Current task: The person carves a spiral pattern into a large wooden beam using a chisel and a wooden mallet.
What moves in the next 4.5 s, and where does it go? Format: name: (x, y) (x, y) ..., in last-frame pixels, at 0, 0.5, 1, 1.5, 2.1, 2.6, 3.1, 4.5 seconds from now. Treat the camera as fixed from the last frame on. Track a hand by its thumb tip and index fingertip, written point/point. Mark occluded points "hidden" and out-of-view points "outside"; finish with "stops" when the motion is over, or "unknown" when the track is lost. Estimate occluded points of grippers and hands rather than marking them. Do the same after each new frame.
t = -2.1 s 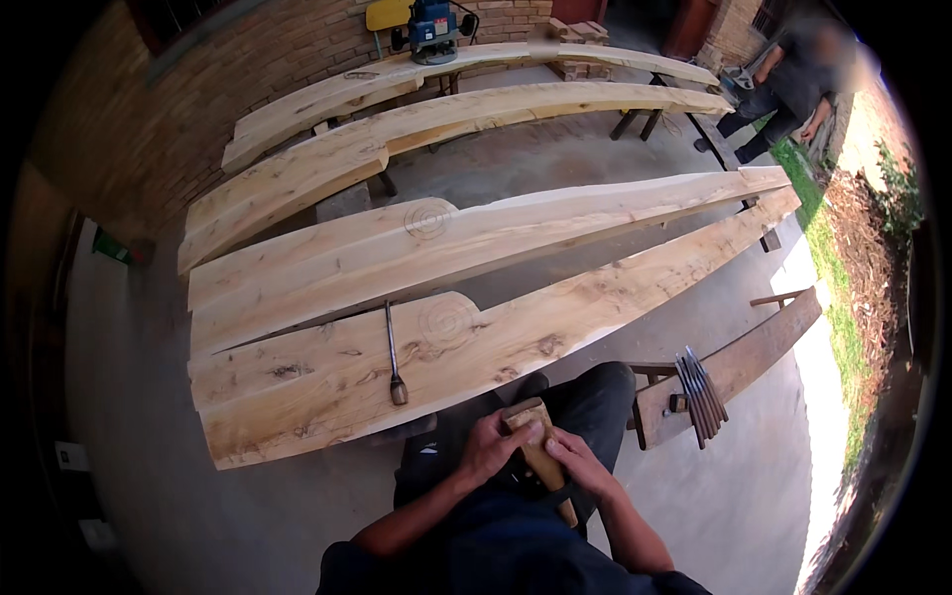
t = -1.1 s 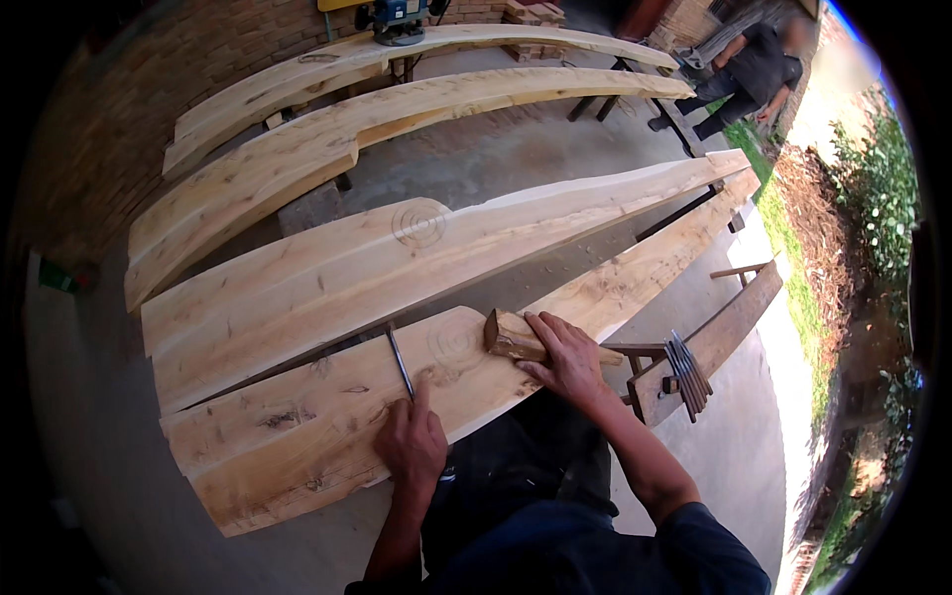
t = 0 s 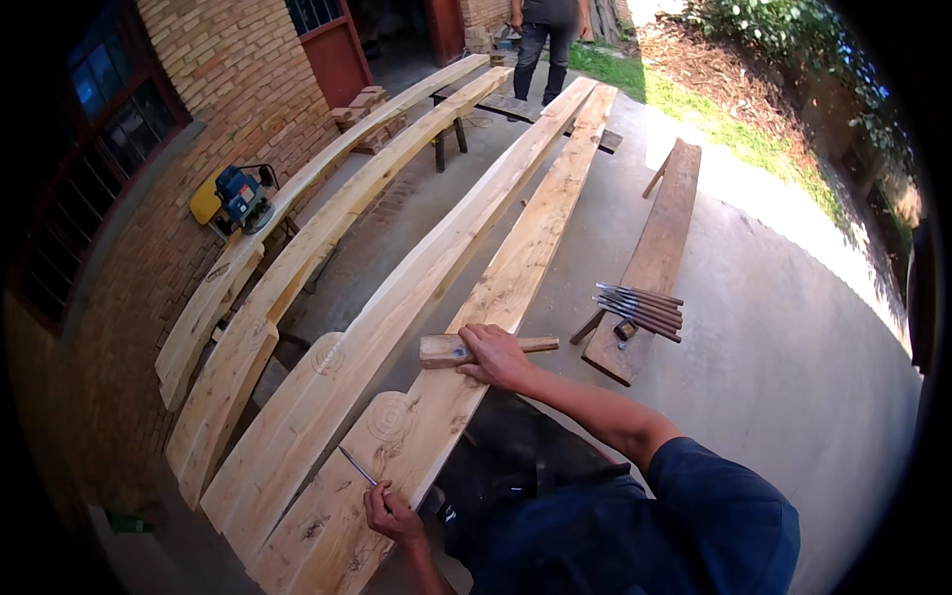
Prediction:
wooden mallet: (470, 350) (482, 333) stops
short-handled narrow chisel: (369, 479) (474, 417) (626, 280) (642, 281) stops
left hand: (386, 494)/(387, 484) (489, 445)/(474, 442) (548, 438)/(542, 421) (534, 433)/(533, 424) (536, 432)/(535, 424) stops
right hand: (462, 370)/(466, 338) (500, 407)/(498, 398) (628, 290)/(627, 287) (642, 286)/(642, 285) (652, 279)/(647, 276) (655, 308)/(657, 311) (653, 307)/(655, 310) (642, 303)/(644, 302)

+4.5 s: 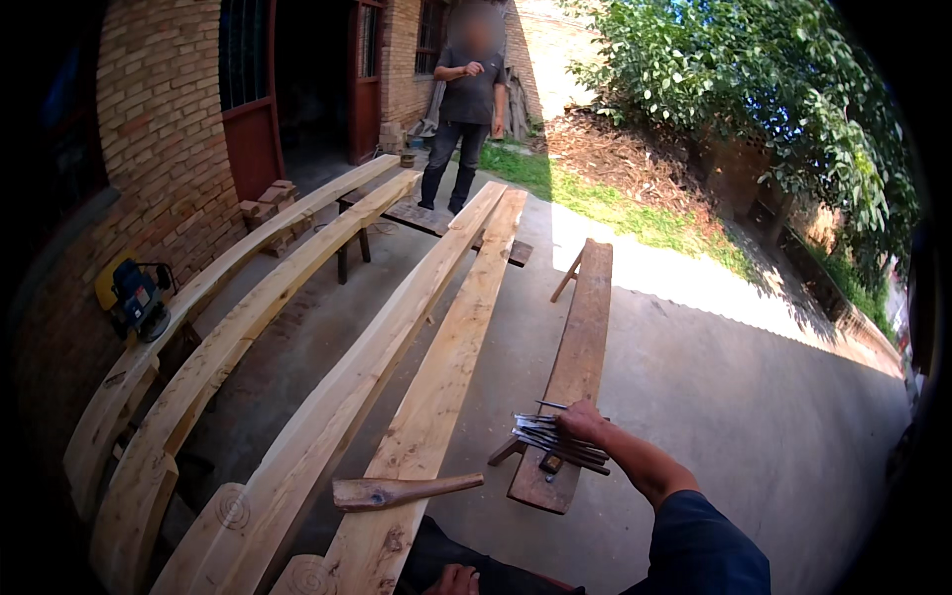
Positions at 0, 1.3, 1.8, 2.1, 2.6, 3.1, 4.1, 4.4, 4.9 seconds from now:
long-handled flat chisel: hidden hidden (558, 428) (505, 568) (408, 594) (205, 567) (236, 572) stops
left hand: (477, 575)/(475, 570) (477, 574)/(475, 570) (474, 575)/(469, 564) (455, 574)/(450, 557) (379, 589)/(371, 580) (251, 558)/(248, 554) (280, 559)/(282, 557) stops
right hand: (564, 424)/(567, 422) (564, 427)/(566, 425) (546, 450)/(551, 443) (495, 565)/(500, 566) (419, 552)/(425, 551) (354, 500)/(349, 457) unknown

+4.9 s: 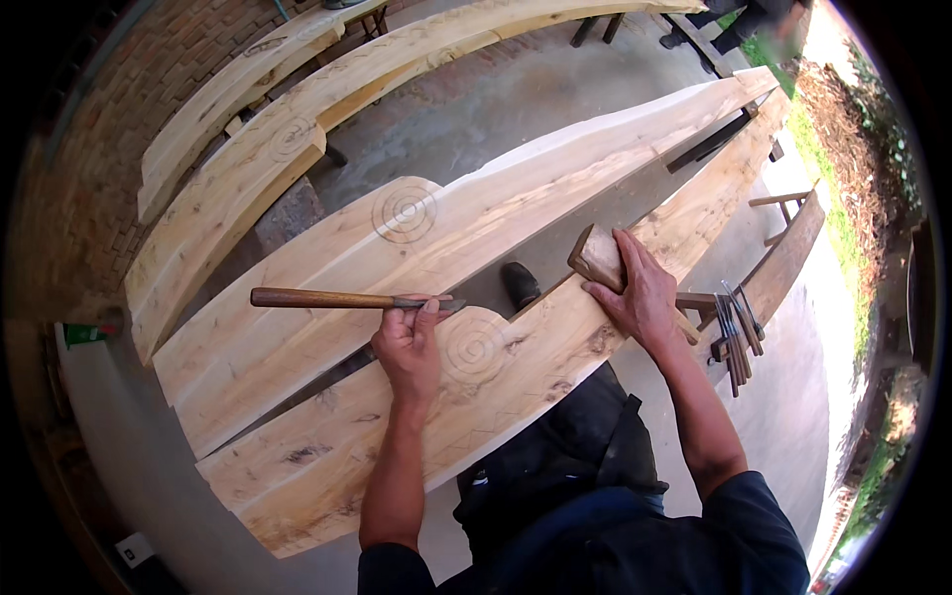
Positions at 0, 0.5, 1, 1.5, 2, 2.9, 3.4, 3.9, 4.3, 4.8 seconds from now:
wooden mallet: (625, 278) (612, 276) (491, 232) (346, 258) (369, 233) (381, 250) (433, 278) (502, 251) (545, 251) (626, 291)
long-handled flat chisel: (354, 300) (362, 299) (365, 302) hidden hidden hidden hidden hidden (359, 317) (354, 345)
left hand: (429, 301)/(429, 298) (438, 299)/(439, 297) (437, 303)/(437, 302) (453, 318)/(438, 298) (449, 336)/(438, 320) (448, 332)/(442, 323) (446, 331)/(442, 327) (447, 326)/(444, 325) (421, 309)/(419, 312) (406, 314)/(413, 318)
right hand: (592, 286)/(619, 231) (627, 205)/(576, 209) (448, 295)/(436, 198) (260, 341)/(230, 303) (291, 352)/(275, 317) (263, 370)/(224, 331) (278, 418)/(263, 378) (357, 356)/(355, 321) (474, 258)/(433, 199) (601, 298)/(621, 244)

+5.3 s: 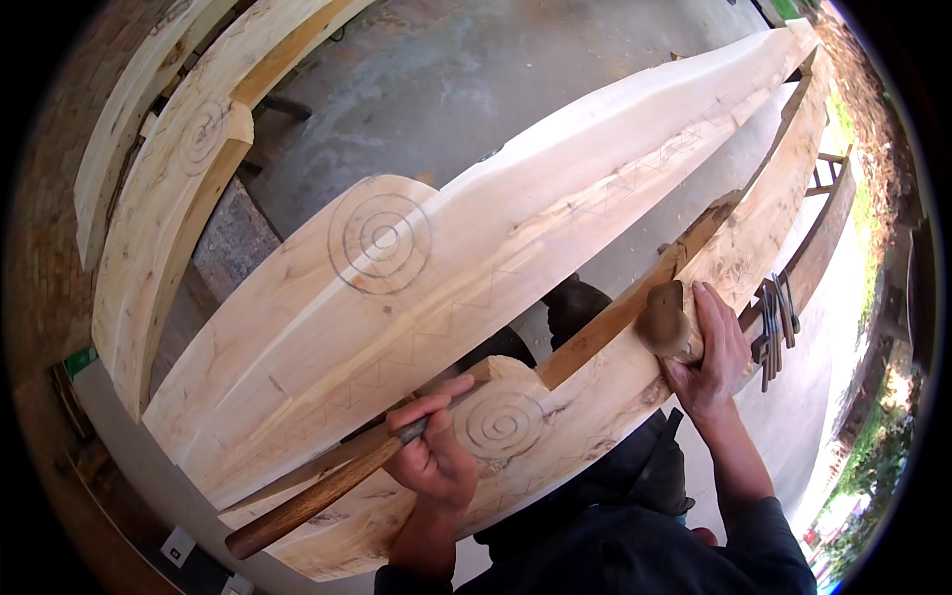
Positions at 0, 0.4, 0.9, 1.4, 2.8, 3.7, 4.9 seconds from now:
wooden mallet: (687, 323) (686, 326) outside (695, 485) (711, 220) stops
long-handled flat chisel: (361, 467) (368, 461) hidden hidden (416, 452) (419, 451) (427, 452)
left hand: (437, 410)/(437, 400) (451, 399)/(454, 391) (456, 385)/(447, 385) (482, 376)/(476, 368) (443, 432)/(431, 411) (446, 422)/(436, 409) (445, 403)/(437, 395)
right hand: (658, 340)/(700, 284) (663, 339)/(696, 282) outside (472, 567)/outside (329, 590)/(335, 538) (333, 572)/(364, 535) (351, 568)/(365, 530)

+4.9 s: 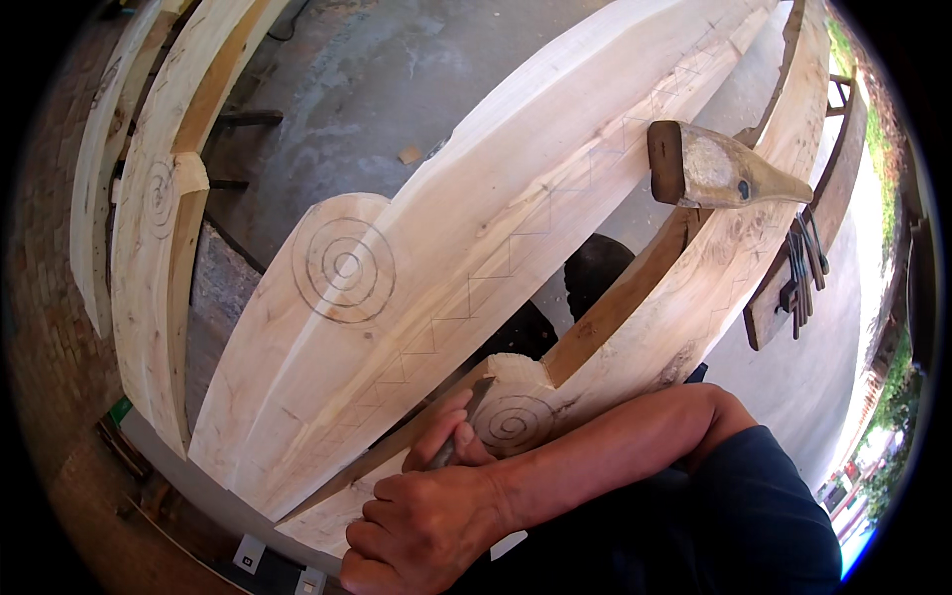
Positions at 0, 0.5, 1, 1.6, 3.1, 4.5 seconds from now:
long-handled flat chisel: (433, 469) (427, 470) (420, 468) (426, 463) (523, 368) (443, 296)
left hand: (449, 412)/(440, 404) (454, 408)/(444, 399) (460, 402)/(450, 394) (464, 395)/(452, 393) (494, 376)/(496, 354) (507, 351)/(499, 341)
right hand: (376, 583)/(381, 551) (369, 564)/(384, 538) (376, 551)/(381, 526) (394, 556)/(394, 521) (302, 217)/(381, 342) (306, 226)/(361, 274)

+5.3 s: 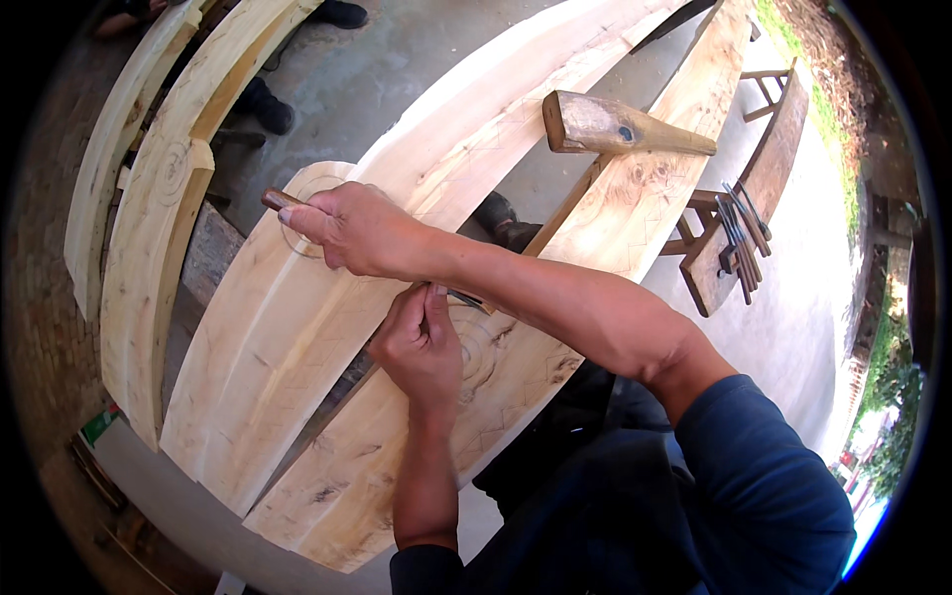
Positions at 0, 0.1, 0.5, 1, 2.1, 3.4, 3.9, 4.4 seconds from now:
long-handled flat chisel: (379, 250) (373, 260) (393, 220) (564, 162) (667, 242) (599, 315) (634, 241) (632, 236)
left hand: (431, 287)/(430, 280) (430, 290)/(429, 283) (395, 297)/(411, 296) (396, 304)/(415, 305) (259, 206)/(266, 230) (250, 208)/(260, 234) (247, 217)/(255, 244) (249, 210)/(256, 236)
right hand: (283, 211)/(327, 246) (278, 223)/(324, 253) (320, 161)/(353, 206) (538, 69)/(553, 123) (648, 164)/(649, 215) (555, 321)/(564, 306) (594, 232)/(602, 228) (593, 223)/(602, 221)

